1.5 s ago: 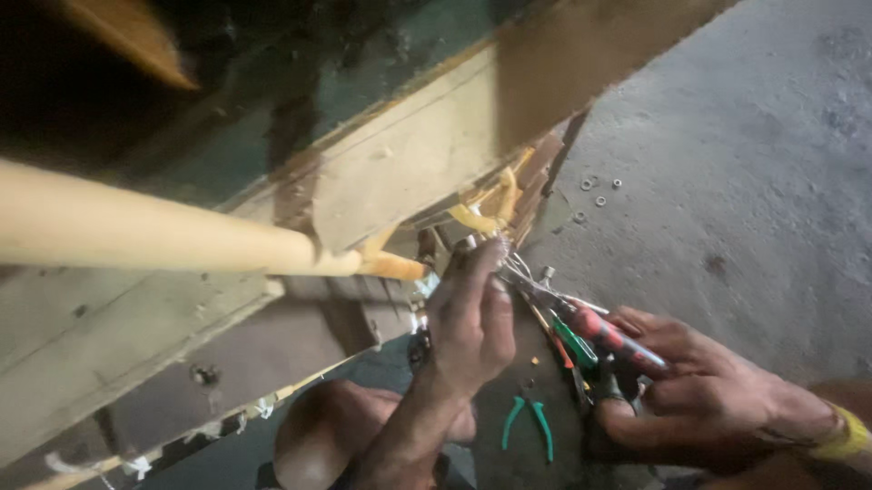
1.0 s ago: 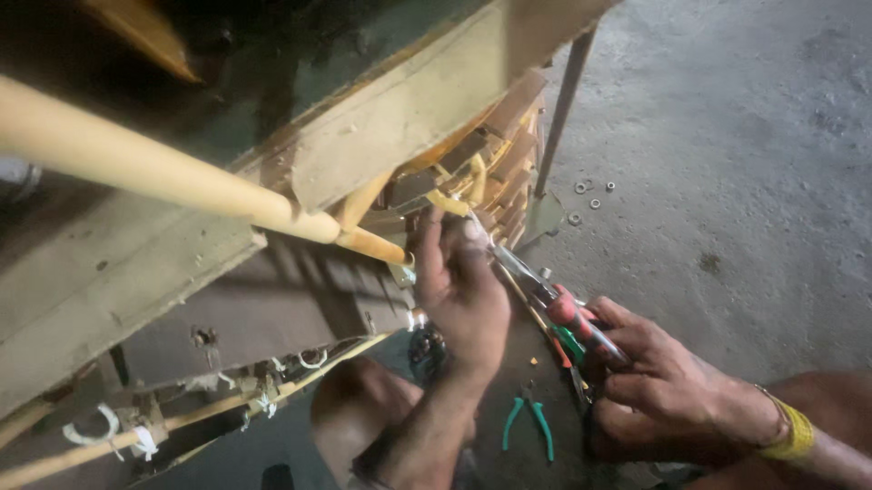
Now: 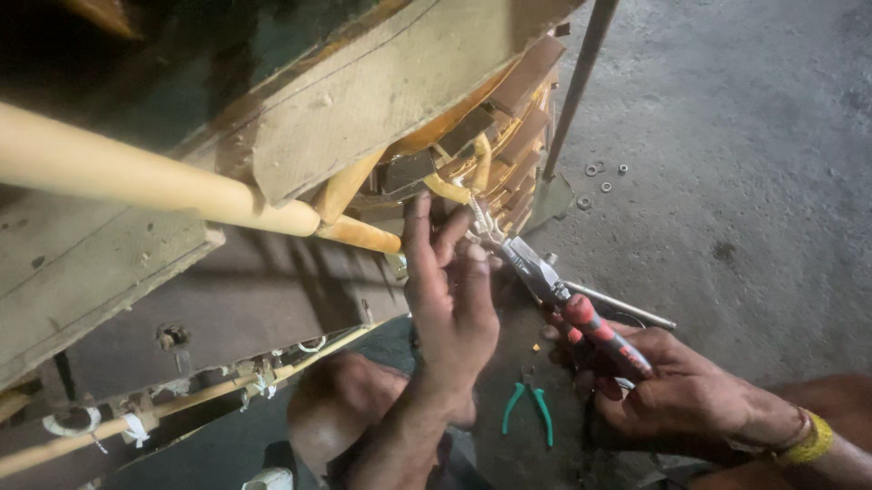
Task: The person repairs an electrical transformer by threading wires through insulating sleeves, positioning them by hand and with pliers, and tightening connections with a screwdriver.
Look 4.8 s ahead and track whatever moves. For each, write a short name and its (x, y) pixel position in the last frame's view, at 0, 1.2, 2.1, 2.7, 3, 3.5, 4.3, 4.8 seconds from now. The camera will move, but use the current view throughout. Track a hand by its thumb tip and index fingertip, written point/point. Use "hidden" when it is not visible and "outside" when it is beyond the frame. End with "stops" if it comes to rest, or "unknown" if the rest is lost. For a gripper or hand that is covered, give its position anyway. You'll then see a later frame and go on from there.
left hand: (472, 252)/(419, 197) (485, 256)/(456, 224) (474, 250)/(479, 213) (472, 251)/(490, 209) (472, 252)/(484, 211) (482, 255)/(505, 217) (472, 259)/(492, 218) (472, 261)/(488, 219)
right hand: (598, 326)/(559, 320) (641, 388)/(591, 314) (628, 402)/(565, 355) (620, 404)/(566, 348) (612, 404)/(560, 355) (606, 359)/(572, 307) (610, 391)/(550, 337) (612, 413)/(562, 347)

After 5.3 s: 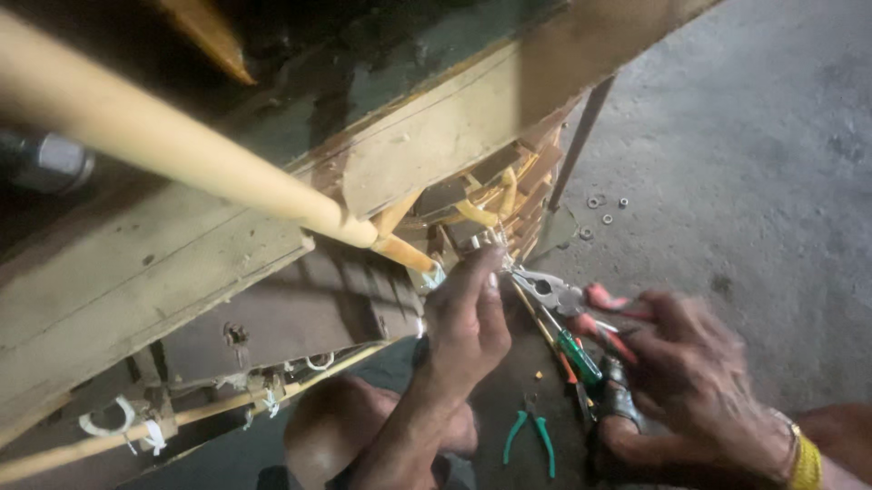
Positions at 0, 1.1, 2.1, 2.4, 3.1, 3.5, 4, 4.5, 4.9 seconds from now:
red-handled combination pliers: (580, 305) (582, 315) (596, 293) (561, 302) (576, 299) (562, 301) (563, 302) (557, 340) (560, 345)
white-wrapped transformer lead wire: (504, 249) (506, 236) (492, 234) (490, 241) (500, 245) (497, 242) (495, 246) (499, 249) (501, 249)
left hand: (488, 273)/(496, 243) (494, 274)/(512, 235) (490, 276)/(509, 238) (496, 279)/(450, 236) (507, 272)/(475, 248) (496, 284)/(475, 246) (500, 277)/(477, 272) (489, 302)/(475, 254) (497, 304)/(477, 250)
right hand: (650, 350)/(606, 302) (627, 415)/(578, 345) (628, 397)/(586, 316) (613, 389)/(573, 364) (629, 391)/(605, 371) (613, 403)/(599, 385) (628, 387)/(589, 361) (616, 423)/(553, 369) (651, 429)/(576, 415)

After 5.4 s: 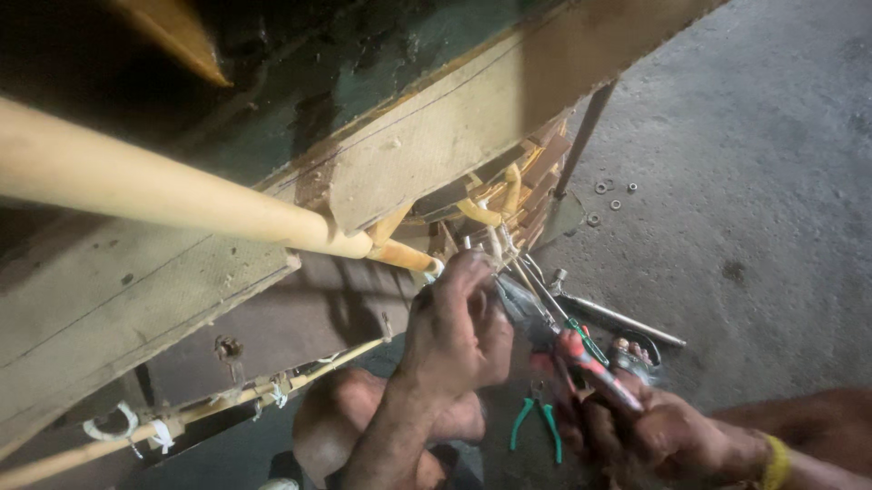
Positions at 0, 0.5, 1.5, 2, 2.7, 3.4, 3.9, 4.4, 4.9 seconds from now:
red-handled combination pliers: (561, 347) (572, 304) (571, 297) (583, 274) (569, 294) (573, 295) (594, 295) (607, 290) (595, 311)
white-wrapped transformer lead wire: (496, 249) (493, 253) (487, 248) (481, 250) (484, 258) (479, 242) (471, 238) (492, 274) (469, 245)
left hand: (492, 305)/(470, 251) (503, 292)/(481, 254) (525, 356)/(523, 332) (477, 268)/(491, 262) (501, 234)/(468, 228) (482, 236)/(493, 254) (473, 239)/(474, 251) (492, 263)/(485, 287) (491, 249)/(483, 269)
right hand: (633, 454)/(555, 381) (612, 360)/(601, 324) (603, 381)/(566, 313) (587, 353)/(570, 315) (573, 346)/(571, 336) (573, 322)/(581, 322) (590, 321)/(591, 287) (577, 318)/(599, 287) (500, 221)/(495, 229)

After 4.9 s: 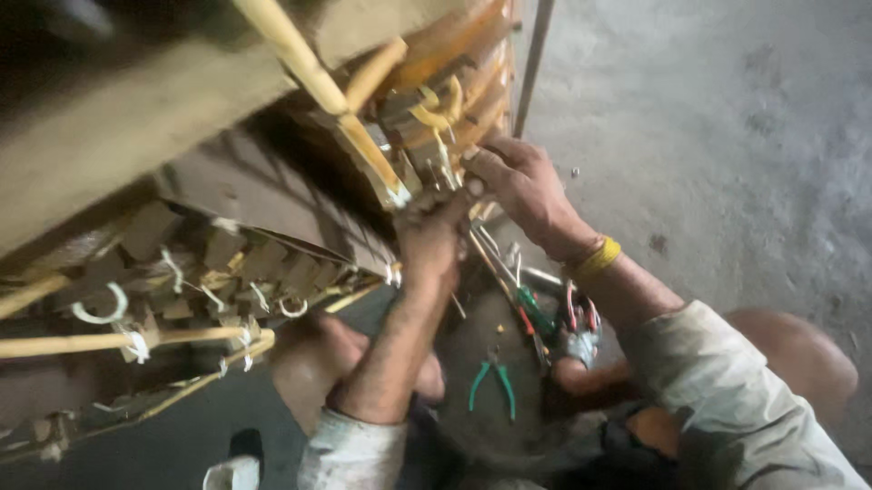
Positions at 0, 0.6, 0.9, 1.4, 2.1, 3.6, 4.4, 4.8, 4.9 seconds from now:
green-handled wire cutters: (493, 373) (493, 373) (493, 373) (493, 373) (493, 373) hidden (513, 353) (543, 323) (537, 312)
long yellow insulating sleeve: (496, 275) (496, 275) (496, 275) (496, 275) (496, 275) (496, 275) (489, 320) (528, 303) (534, 264)
left hand: (466, 191)/(460, 209) (562, 324)/(548, 331) (534, 318)/(516, 322) (456, 198)/(472, 211) (479, 263)/(492, 278) (450, 283)/(456, 284) (496, 297)/(493, 296) (502, 311)/(517, 286) (518, 298)/(520, 274)
right hand: (472, 160)/(469, 174) (535, 265)/(539, 277) (503, 179)/(502, 183) (458, 192)/(451, 170) (512, 323)/(522, 315) (508, 293)/(508, 278) (488, 317)/(486, 313) (524, 289)/(512, 296) (523, 282)/(511, 289)

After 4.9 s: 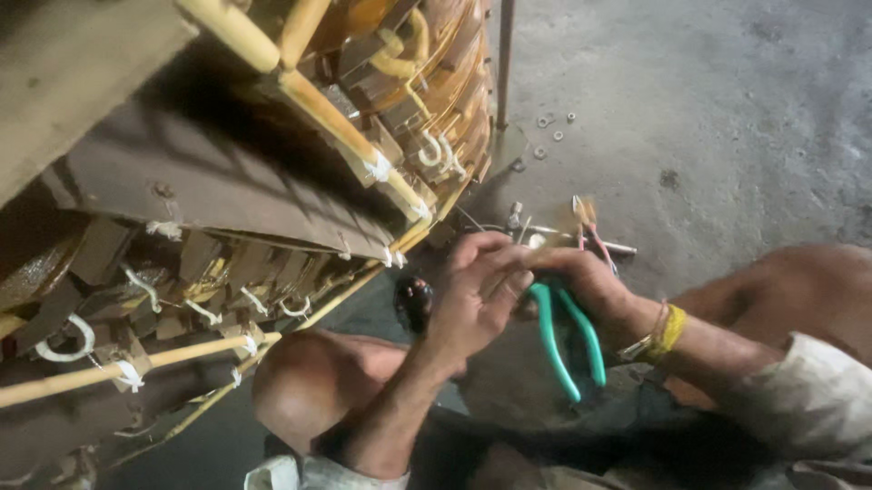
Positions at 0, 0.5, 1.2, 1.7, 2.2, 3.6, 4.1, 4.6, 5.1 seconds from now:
green-handled wire cutters: (553, 297) hidden outside (532, 340) (529, 338) (501, 340) (535, 418) (439, 295) (443, 262)
long yellow insulating sleeve: (548, 249) (620, 194) (749, 162) hidden (389, 293) (393, 231) (394, 251) (398, 253) (410, 250)
left hand: (529, 283)/(528, 255) (517, 275)/(522, 246) (477, 278)/(480, 251) (522, 345)/(516, 314) (511, 323)/(518, 315) (463, 259)/(467, 241) (466, 256)/(474, 248) (467, 252)/(478, 248) (478, 259)/(482, 245)
right hand: (532, 262)/(519, 271) (583, 252)/(562, 230) (743, 160)/(725, 158) (555, 281)/(550, 278) (532, 341)/(521, 316) (538, 365)/(524, 340) (578, 432)/(560, 390) (552, 328)/(533, 275) (548, 297)/(537, 268)

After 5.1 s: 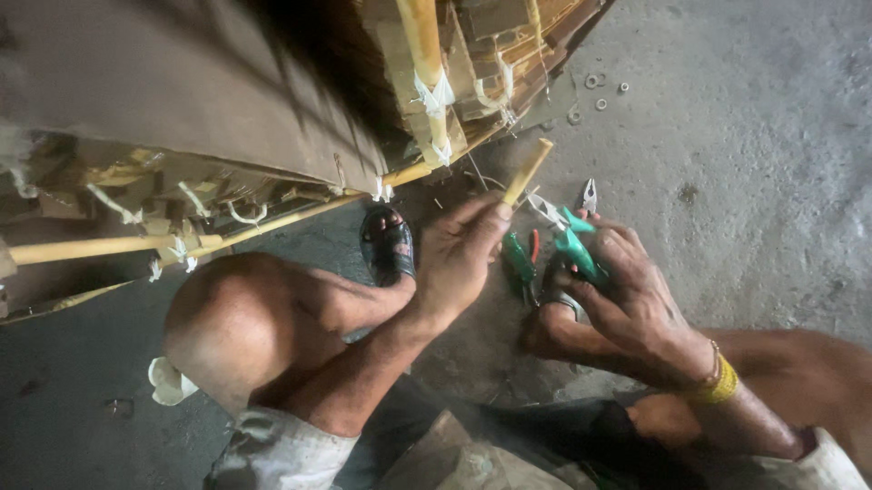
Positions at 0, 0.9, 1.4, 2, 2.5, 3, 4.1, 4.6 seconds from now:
green-handled wire cutters: (570, 235) (560, 238) (559, 243) (564, 242) (563, 243) (564, 233) (527, 276) (516, 289)
long yellow insulating sleeve: (512, 195) (507, 205) (512, 217) (497, 219) (496, 219) (489, 206) (486, 251) (485, 314)
left hand: (504, 215)/(512, 199) (502, 223)/(512, 202) (514, 235)/(520, 220) (514, 244)/(519, 226) (512, 243)/(518, 227) (507, 231)/(506, 204) (504, 238)/(515, 246) (493, 218)/(496, 214)
right hand: (566, 283)/(565, 248) (555, 319)/(550, 291) (568, 324)/(581, 312) (580, 308)/(554, 263) (585, 304)/(565, 255) (580, 294)/(556, 247) (551, 301)/(546, 261) (518, 310)/(533, 305)

